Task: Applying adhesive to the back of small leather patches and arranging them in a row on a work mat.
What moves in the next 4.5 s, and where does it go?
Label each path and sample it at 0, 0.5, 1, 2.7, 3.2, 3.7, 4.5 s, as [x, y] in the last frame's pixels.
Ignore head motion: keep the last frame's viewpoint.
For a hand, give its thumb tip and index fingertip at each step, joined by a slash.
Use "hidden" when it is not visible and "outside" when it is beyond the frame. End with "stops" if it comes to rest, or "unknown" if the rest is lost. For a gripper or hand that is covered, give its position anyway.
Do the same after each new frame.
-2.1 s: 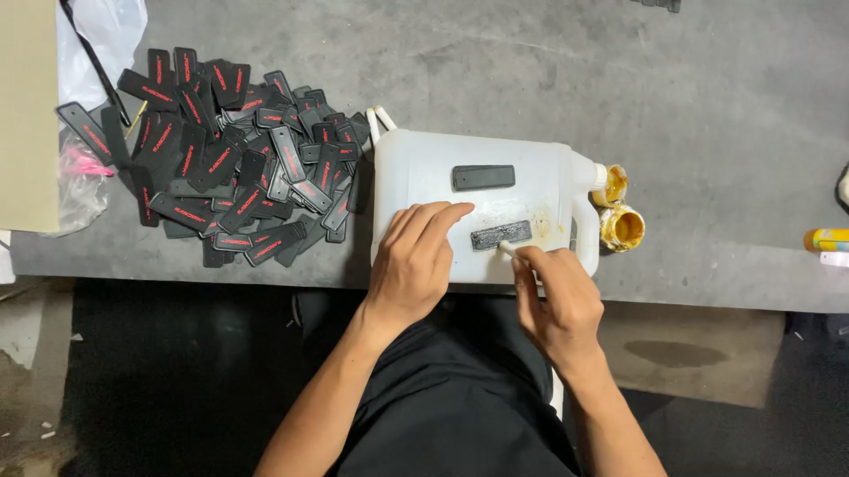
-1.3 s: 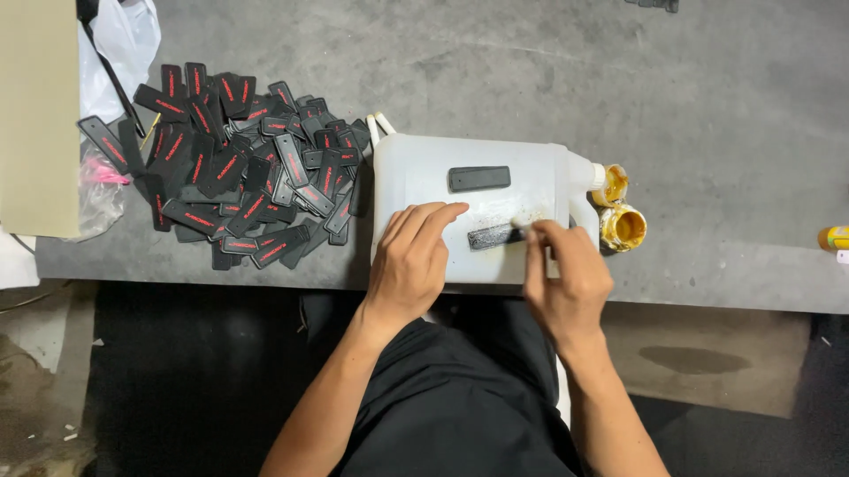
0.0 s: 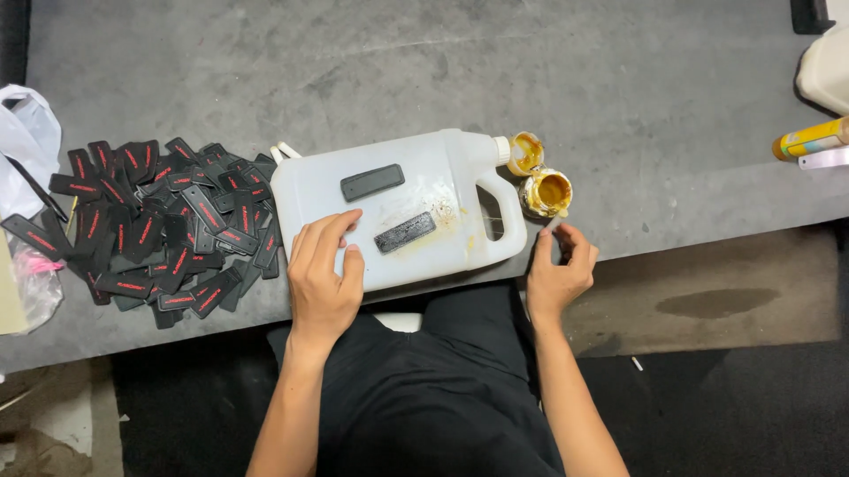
black leather patch: [405, 233] [405, 233] [401, 237] outside outside stops
left hand: [348, 244]/[360, 214] [369, 254]/[370, 227] [381, 255]/[373, 236] unknown
right hand: [546, 230]/[563, 227] [448, 256]/[453, 229] [418, 250]/[408, 224] outside outside [609, 18]/[603, 9] [545, 229]/[555, 227]

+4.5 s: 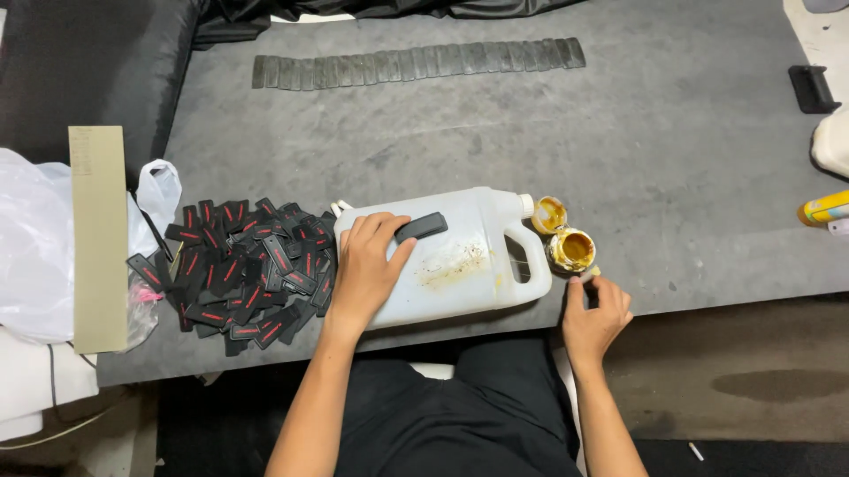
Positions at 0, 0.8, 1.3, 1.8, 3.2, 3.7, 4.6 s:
white glue applicator stick: [586, 276] [587, 246] [627, 241] [735, 239] [432, 266] [427, 267] [434, 270]
black leather patch: [421, 227] [447, 270] stops
left hand: [412, 241]/[409, 221] [438, 285]/[429, 265] [435, 283]/[428, 266] [432, 285]/[424, 266] [394, 270]/[406, 254] [378, 269]/[397, 248] [380, 269]/[399, 247]
right hand: [577, 282]/[586, 280] [589, 248]/[593, 243] [645, 241]/[638, 245] [745, 255]/[764, 247] [449, 273]/[443, 269] [447, 269]/[441, 267] [450, 280]/[444, 278]

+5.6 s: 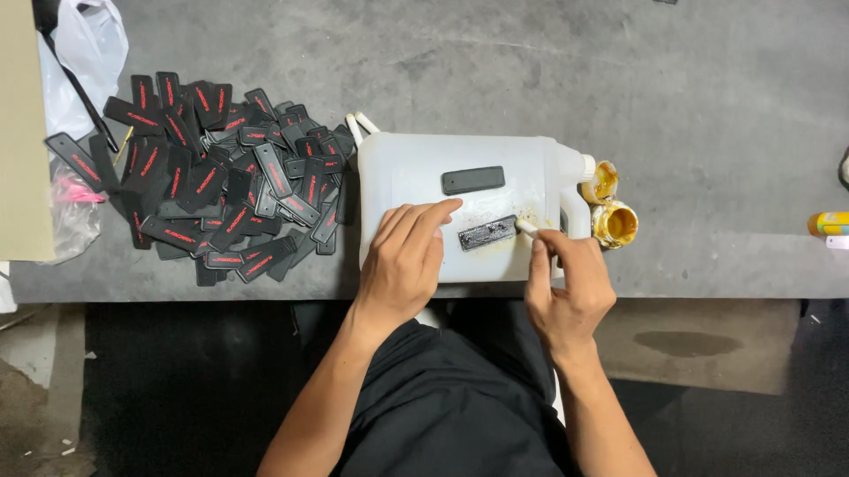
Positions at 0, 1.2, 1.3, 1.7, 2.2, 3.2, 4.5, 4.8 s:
white glue applicator stick: [531, 231] [512, 227] [523, 224] [527, 231] [524, 245] [609, 257] [624, 265] [624, 265]
left hand: [430, 225]/[458, 203] [437, 225]/[462, 199] [439, 225]/[461, 199] [440, 227]/[463, 201] [437, 227]/[465, 203] [453, 234]/[467, 206] [475, 254]/[486, 222] [473, 256]/[484, 223]
right hand: [543, 237]/[538, 233] [525, 233]/[523, 231] [536, 230]/[533, 228] [537, 245]/[536, 241] [534, 256]/[534, 252] [601, 261]/[618, 262] [522, 242]/[516, 232] [511, 248]/[508, 236]

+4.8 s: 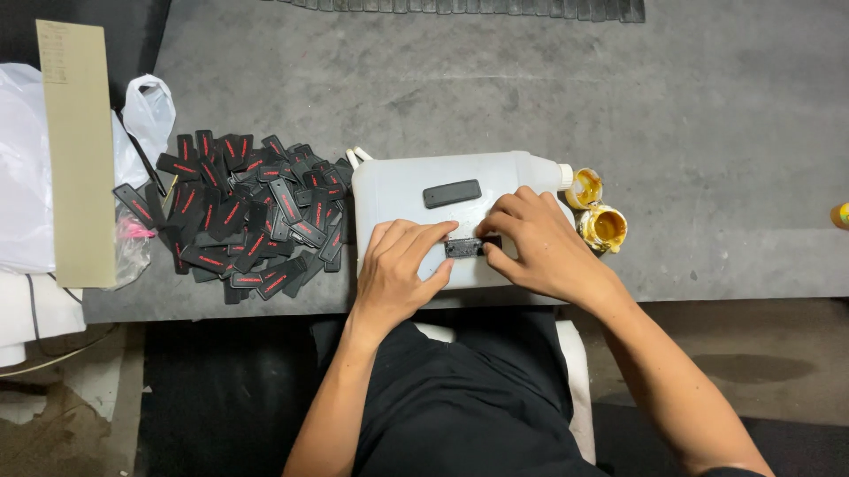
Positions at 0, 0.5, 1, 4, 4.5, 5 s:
black leather patch: [472, 246] [472, 254] [473, 254] [649, 8] stops
right hand: [486, 248]/[485, 239] [486, 257]/[486, 247] [491, 259]/[483, 248] outside/[658, 6] [701, 77]/[690, 74] [588, 265]/[608, 256]

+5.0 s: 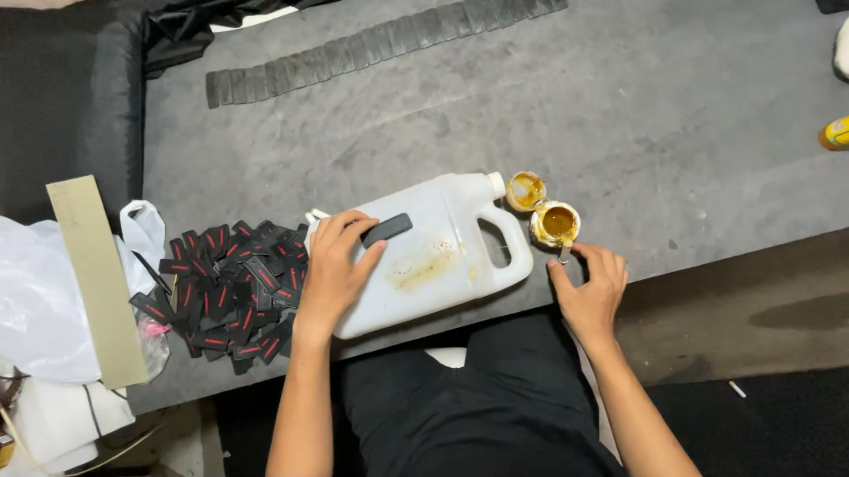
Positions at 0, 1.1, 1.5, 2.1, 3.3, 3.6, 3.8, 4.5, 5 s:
white glue applicator stick: [564, 253] [591, 241] [569, 221] [605, 219] [429, 261] [414, 267] [415, 272] [390, 286] [398, 289]
black leather patch: [386, 229] [393, 230] [421, 262] [423, 268] [416, 272] stops
left hand: [382, 243]/[376, 223] [389, 248]/[376, 227] [419, 282]/[404, 258] [414, 285]/[402, 261] [379, 278]/[384, 265] [335, 271]/[353, 253] [330, 271]/[346, 255] stops
right hand: [553, 262]/[570, 248] [586, 251]/[600, 249] [574, 223]/[575, 217] [622, 213]/[611, 222] [431, 265]/[428, 261] [417, 271]/[413, 269] [416, 274]/[412, 271] [396, 289]/[387, 291] [405, 292]/[392, 294]

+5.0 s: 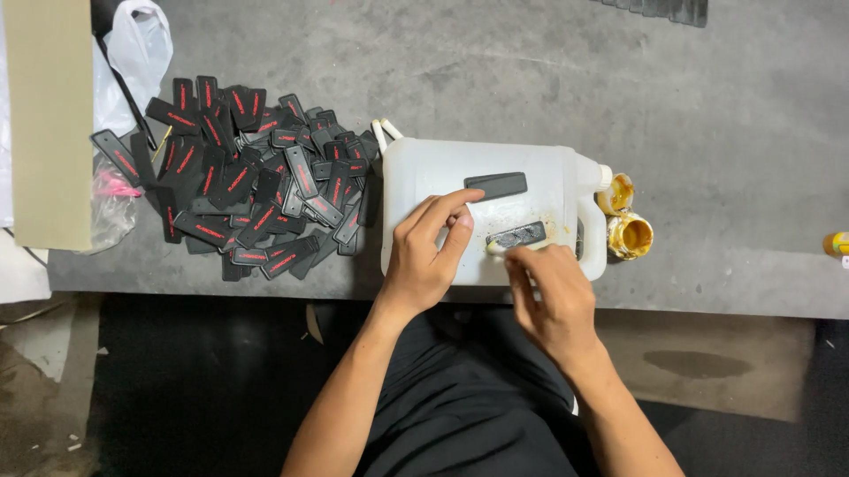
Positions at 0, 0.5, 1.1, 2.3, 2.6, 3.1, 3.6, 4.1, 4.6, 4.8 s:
white glue applicator stick: [501, 252] [549, 241] [558, 232] [557, 240] [560, 242] [517, 237] [524, 239] [646, 252] [636, 265] [626, 268]
left hand: [463, 213]/[480, 195] [465, 215]/[479, 195] [466, 217]/[480, 198] [470, 216]/[482, 197] [470, 216]/[481, 197] [471, 216]/[481, 195] [470, 216]/[480, 193] [475, 221]/[486, 198] [484, 221]/[493, 201] [486, 220]/[493, 200]
right hand: [515, 259]/[504, 257] [563, 246]/[556, 244] [572, 234]/[567, 231] [571, 245]/[563, 242] [575, 250]/[567, 246] [531, 246]/[521, 241] [540, 242]/[528, 242] [651, 266]/[658, 265] [624, 272]/[638, 272] [619, 271]/[636, 271]

